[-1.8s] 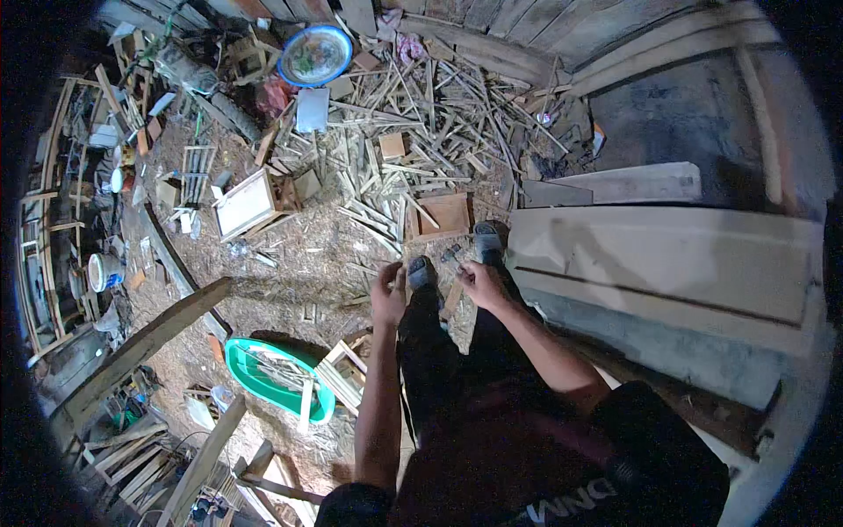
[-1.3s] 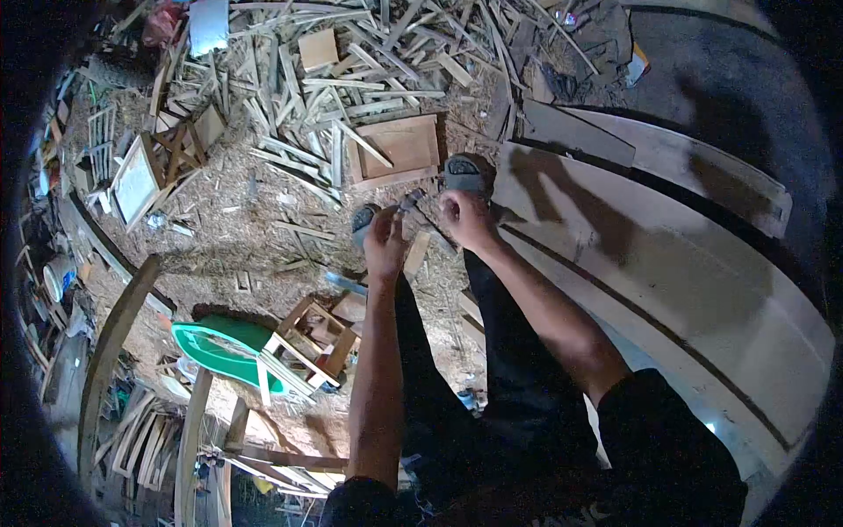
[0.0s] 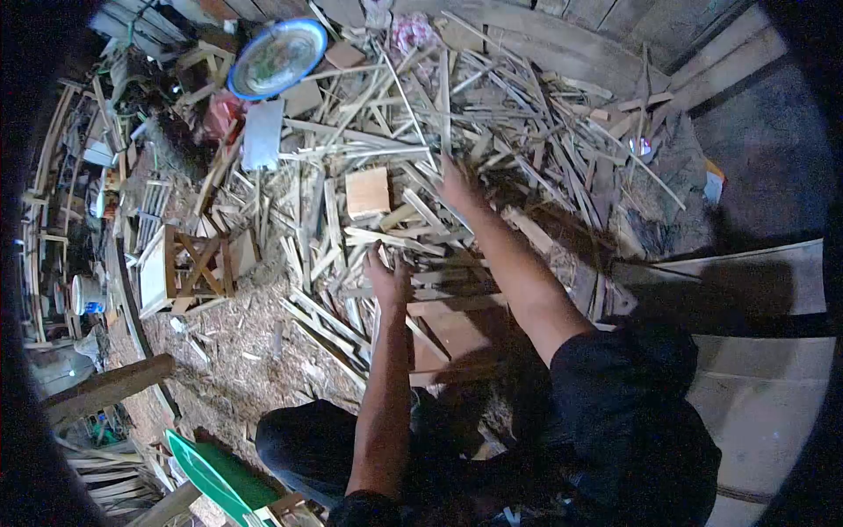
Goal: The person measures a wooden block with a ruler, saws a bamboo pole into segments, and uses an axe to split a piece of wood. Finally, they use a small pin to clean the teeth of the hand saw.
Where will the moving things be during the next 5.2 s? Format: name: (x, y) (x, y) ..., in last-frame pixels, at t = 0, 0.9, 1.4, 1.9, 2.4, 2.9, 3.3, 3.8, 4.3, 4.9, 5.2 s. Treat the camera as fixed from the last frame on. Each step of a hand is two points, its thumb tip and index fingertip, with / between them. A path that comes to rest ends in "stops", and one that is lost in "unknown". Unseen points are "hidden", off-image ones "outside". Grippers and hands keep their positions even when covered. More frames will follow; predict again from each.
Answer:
short grey wooden slat: hidden (437, 160) (385, 223) (339, 231) (332, 242) (329, 244) (319, 247) (357, 239) (346, 244) stops
left hand: (397, 253)/(376, 242) (387, 233)/(384, 227) (379, 223)/(379, 215) (348, 237)/(343, 236) (336, 250)/(330, 240) (335, 251)/(333, 244) (327, 253)/(325, 245) (347, 249)/(354, 247) (344, 302)/(354, 299) (135, 469)/(148, 471) unknown
right hand: (439, 178)/(446, 150) (442, 192)/(443, 184) (397, 234)/(392, 237) (375, 252)/(375, 241) (362, 256)/(364, 254) (364, 255)/(370, 254) (364, 249)/(364, 237) (401, 217)/(406, 213) (424, 257)/(427, 255) (213, 374)/(246, 373) unknown

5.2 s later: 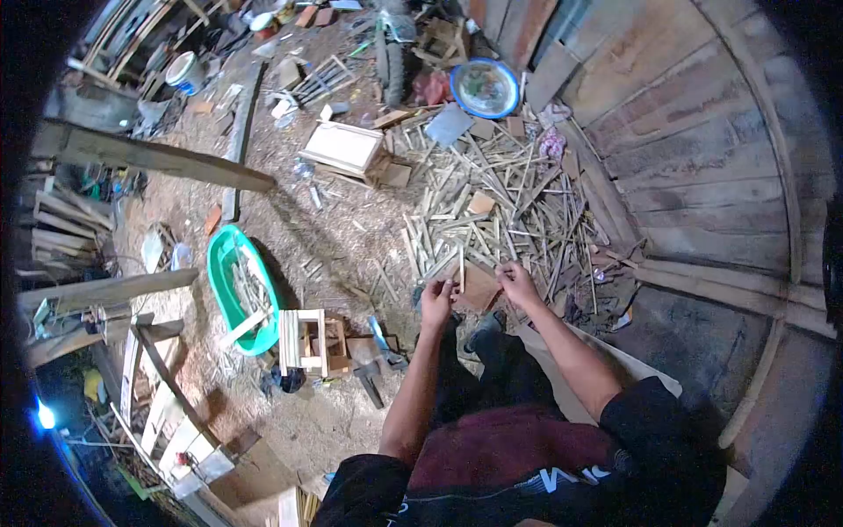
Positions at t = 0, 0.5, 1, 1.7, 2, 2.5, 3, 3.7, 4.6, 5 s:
long pale wooden slat: (522, 88) (522, 88) (522, 88) (522, 88) (522, 88) (522, 88) (521, 91) (521, 75) outside (619, 107)
left hand: (449, 280)/(452, 280) (370, 239)/(376, 239) (357, 167)/(363, 169) (451, 49)/(451, 55) (460, 48)/(459, 53) (495, 88)/(497, 88) (501, 96)/(503, 95) (507, 80)/(508, 84) outside (632, 92)/(632, 107)
right hand: (497, 273)/(499, 272) (467, 220)/(467, 219) (483, 144)/(482, 146) (490, 74)/(493, 78) (496, 71)/(497, 80) (509, 105)/(510, 106) (518, 101)/(520, 101) (515, 94)/(520, 93) (615, 24)/(607, 22) (582, 137)/(577, 139)

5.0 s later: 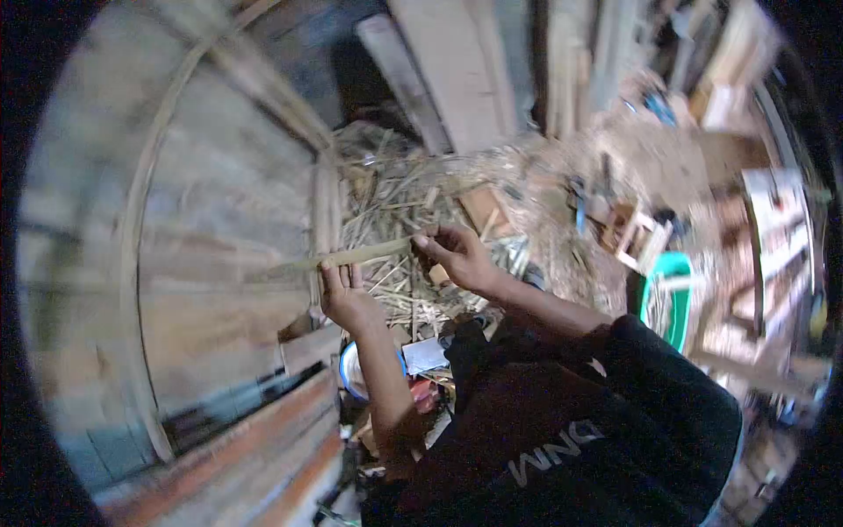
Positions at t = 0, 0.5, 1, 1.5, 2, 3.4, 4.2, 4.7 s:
long pale wooden slat: (345, 257) (652, 115) (710, 72) (720, 34) (740, 53) (770, 176) (664, 233) (662, 237)
left hand: (324, 263)/(325, 254) (621, 126)/(604, 114) (666, 71)/(663, 69) (703, 44)/(706, 54) (731, 58)/(732, 62) (757, 180)/(755, 187) (659, 228)/(657, 240) (652, 224)/(648, 237)
right hand: (421, 243)/(418, 246) (666, 160)/(661, 162) (714, 130)/(703, 126) (724, 105)/(720, 105) (733, 105)/(730, 105) (751, 153)/(747, 157) (652, 213)/(653, 212) (654, 215)/(655, 213)

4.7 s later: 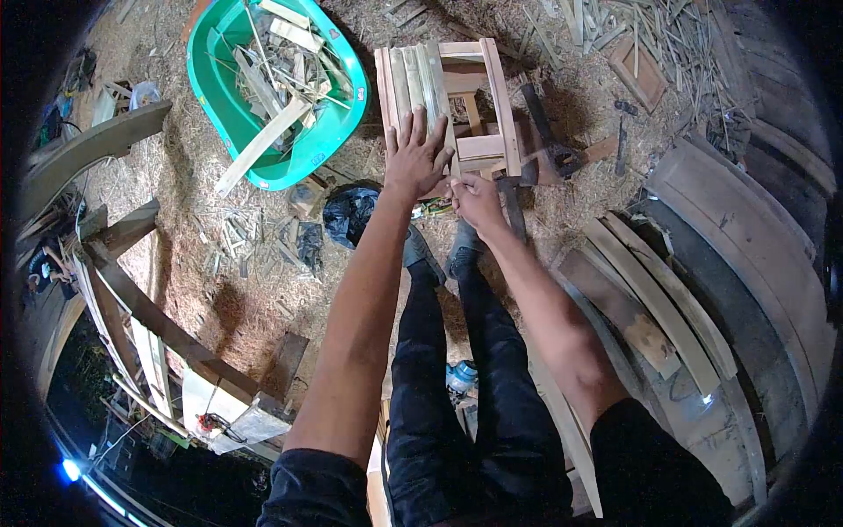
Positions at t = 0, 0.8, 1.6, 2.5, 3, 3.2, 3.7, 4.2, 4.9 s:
long pale wooden slat: (443, 108) (444, 113) (434, 152) (509, 237) (535, 184) (537, 198) (626, 415) hidden hidden
hand saw with black handle: (543, 126) (543, 126) (543, 126) (543, 126) (542, 138) (553, 146) (725, 245) hidden hidden
left hand: (451, 148)/(443, 114) (456, 152)/(442, 116) (455, 191)/(473, 166) (509, 243)/(499, 243) (536, 190)/(532, 180) (542, 199)/(538, 189) (662, 399)/(662, 380) unknown
right hand: (450, 178)/(446, 186) (455, 177)/(450, 176) (487, 205)/(470, 201) (552, 238)/(554, 232) (545, 176)/(557, 164) (552, 178)/(559, 171) (703, 367)/(700, 348) unknown

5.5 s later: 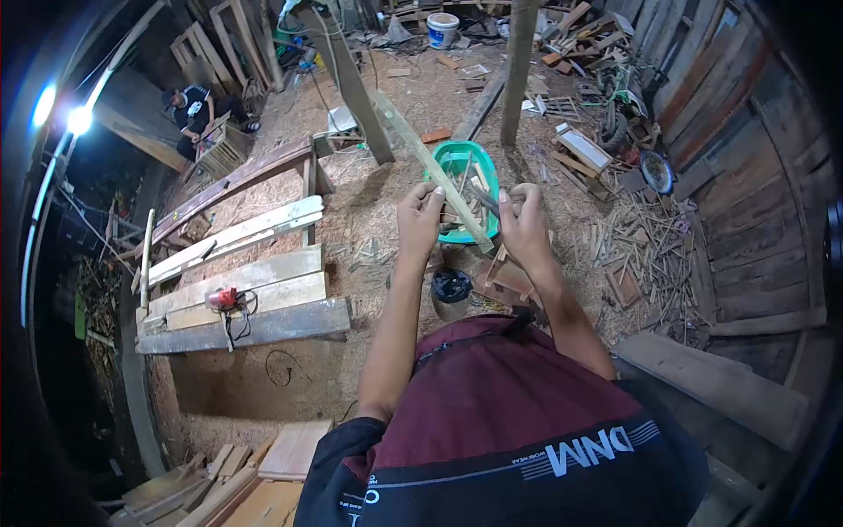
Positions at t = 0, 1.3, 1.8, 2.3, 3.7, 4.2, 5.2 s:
long pale wooden slat: (432, 171) (500, 228) (514, 225) (529, 246) (526, 245) (524, 248) (523, 253)
hand saw with black handle: (485, 199) (515, 257) (517, 247) (497, 229) (499, 245) (499, 246) (495, 255)
left hand: (440, 188)/(446, 185) (510, 265)/(509, 274) (506, 258)/(505, 259) (500, 245)/(497, 239) (504, 251)/(503, 248) (503, 251)/(503, 248) (499, 262)/(498, 257)
right hand: (506, 195)/(508, 206) (506, 272)/(503, 276) (519, 256)/(518, 261) (526, 266)/(523, 271) (519, 265)/(517, 269) (518, 268)/(514, 274) (514, 275)/(512, 280)

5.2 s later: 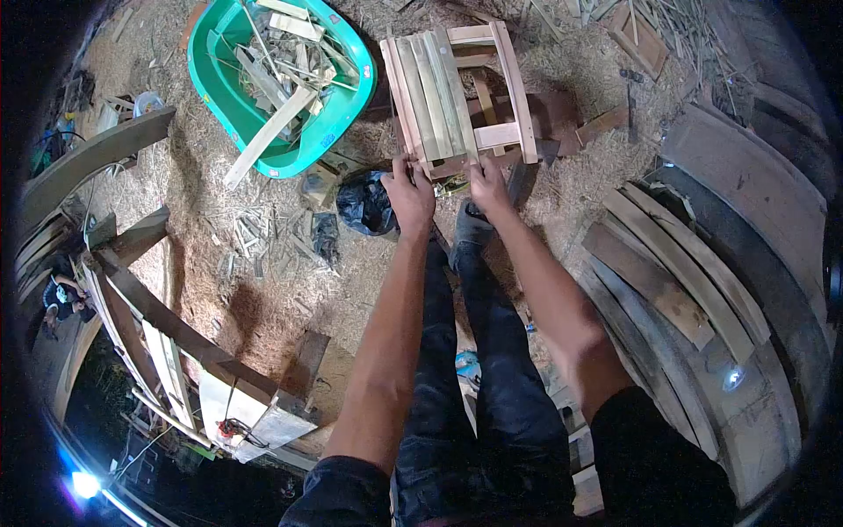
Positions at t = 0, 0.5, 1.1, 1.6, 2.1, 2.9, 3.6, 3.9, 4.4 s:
long pale wooden slat: (457, 95) (463, 96) (306, 167) hidden hidden hidden hidden hidden hidden
hand saw with black handle: (399, 148) (399, 147) (328, 293) outside hidden hidden hidden hidden hidden
left hand: (417, 168)/(407, 156) (416, 170)/(406, 155) (332, 319)/(309, 304) outside unknown
right hand: (468, 160)/(469, 166) (476, 169)/(472, 178) (434, 303)/(440, 284) outside unknown

